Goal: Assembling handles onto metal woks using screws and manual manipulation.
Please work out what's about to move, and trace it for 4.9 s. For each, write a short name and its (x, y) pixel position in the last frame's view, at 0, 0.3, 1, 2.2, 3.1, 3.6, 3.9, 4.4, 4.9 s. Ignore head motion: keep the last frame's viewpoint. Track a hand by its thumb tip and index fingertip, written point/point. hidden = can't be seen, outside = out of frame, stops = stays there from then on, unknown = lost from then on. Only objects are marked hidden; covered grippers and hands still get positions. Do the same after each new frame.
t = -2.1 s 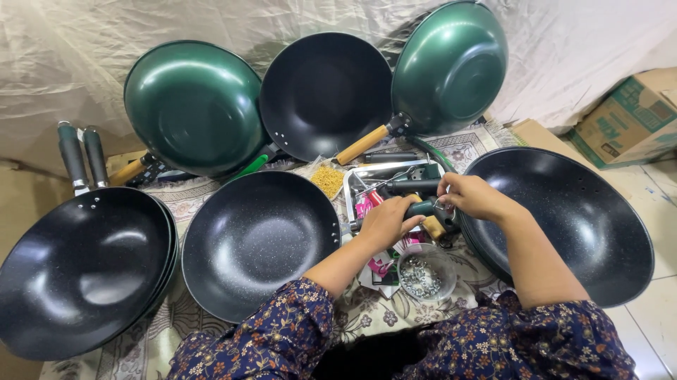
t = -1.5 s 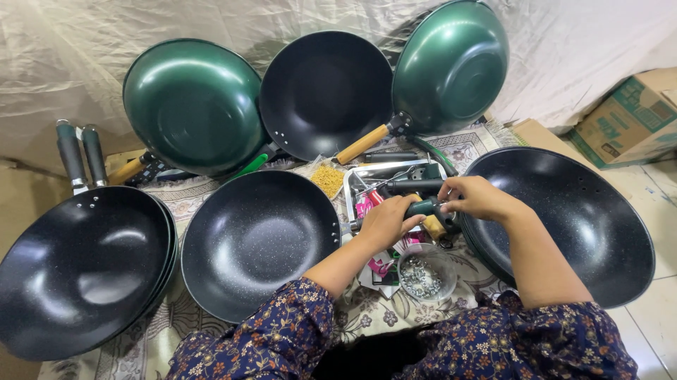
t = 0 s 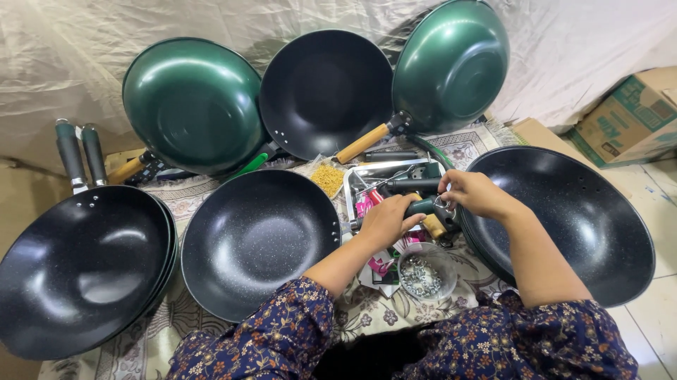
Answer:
right hand: (445, 199)/(442, 194) (445, 216)/(444, 199) (444, 216)/(439, 200) (442, 207)/(442, 207) (441, 212)/(439, 199) (452, 217)/(445, 201) (452, 217)/(445, 203) (446, 208)/(440, 202) (449, 227)/(444, 205)

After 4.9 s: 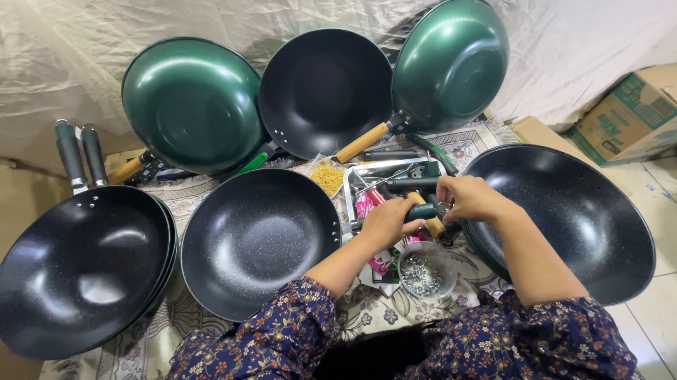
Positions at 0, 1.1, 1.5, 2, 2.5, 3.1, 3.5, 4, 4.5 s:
right hand: (449, 226)/(444, 204) (446, 221)/(439, 203) (444, 208)/(437, 201) (446, 224)/(440, 207) (443, 216)/(436, 206) (448, 218)/(440, 202) (446, 217)/(439, 198) (446, 214)/(443, 205) (441, 204)/(441, 203)

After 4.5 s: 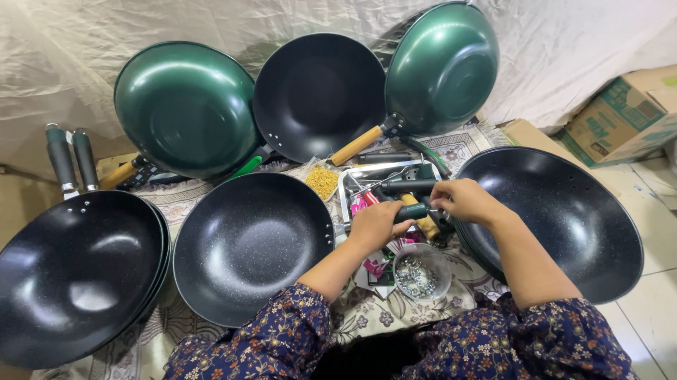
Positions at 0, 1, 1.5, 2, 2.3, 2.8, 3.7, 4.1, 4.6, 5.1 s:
right hand: (436, 205)/(436, 205) (432, 213)/(432, 205) (433, 204)/(430, 206) (434, 205)/(436, 207) (433, 206)/(435, 210) (434, 203)/(434, 201) (434, 204)/(432, 202) (435, 208)/(434, 205) (441, 223)/(433, 204) (440, 218)/(433, 206)

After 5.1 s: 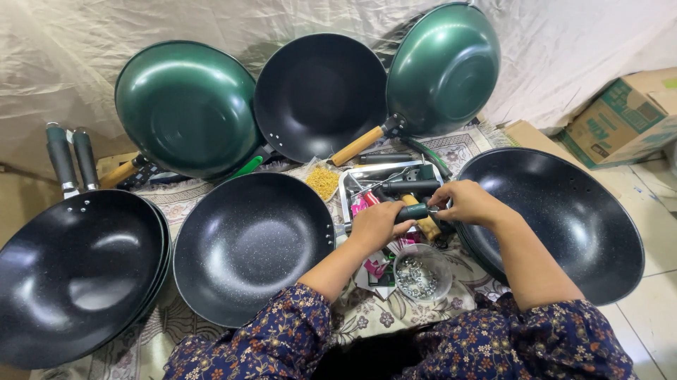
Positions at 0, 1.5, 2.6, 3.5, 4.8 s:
right hand: (440, 218)/(433, 206) (432, 201)/(438, 213) (443, 216)/(433, 201) (435, 207)/(435, 209) (435, 223)/(431, 197)

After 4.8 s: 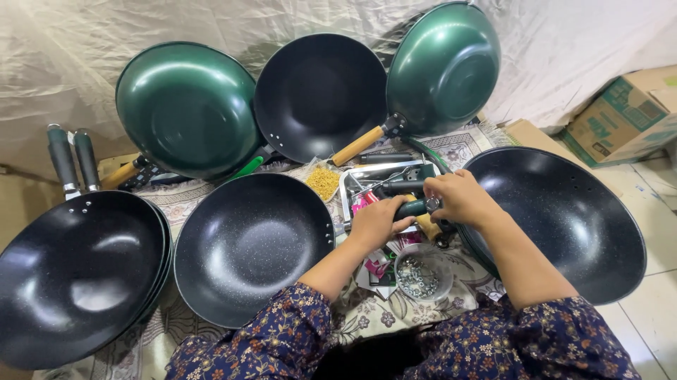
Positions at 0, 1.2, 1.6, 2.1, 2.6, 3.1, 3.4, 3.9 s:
right hand: (435, 222)/(431, 196) (440, 209)/(433, 196) (439, 213)/(436, 202) (434, 207)/(438, 205) (428, 198)/(434, 203) (428, 196)/(437, 207) (427, 211)/(431, 196) (437, 216)/(435, 199)

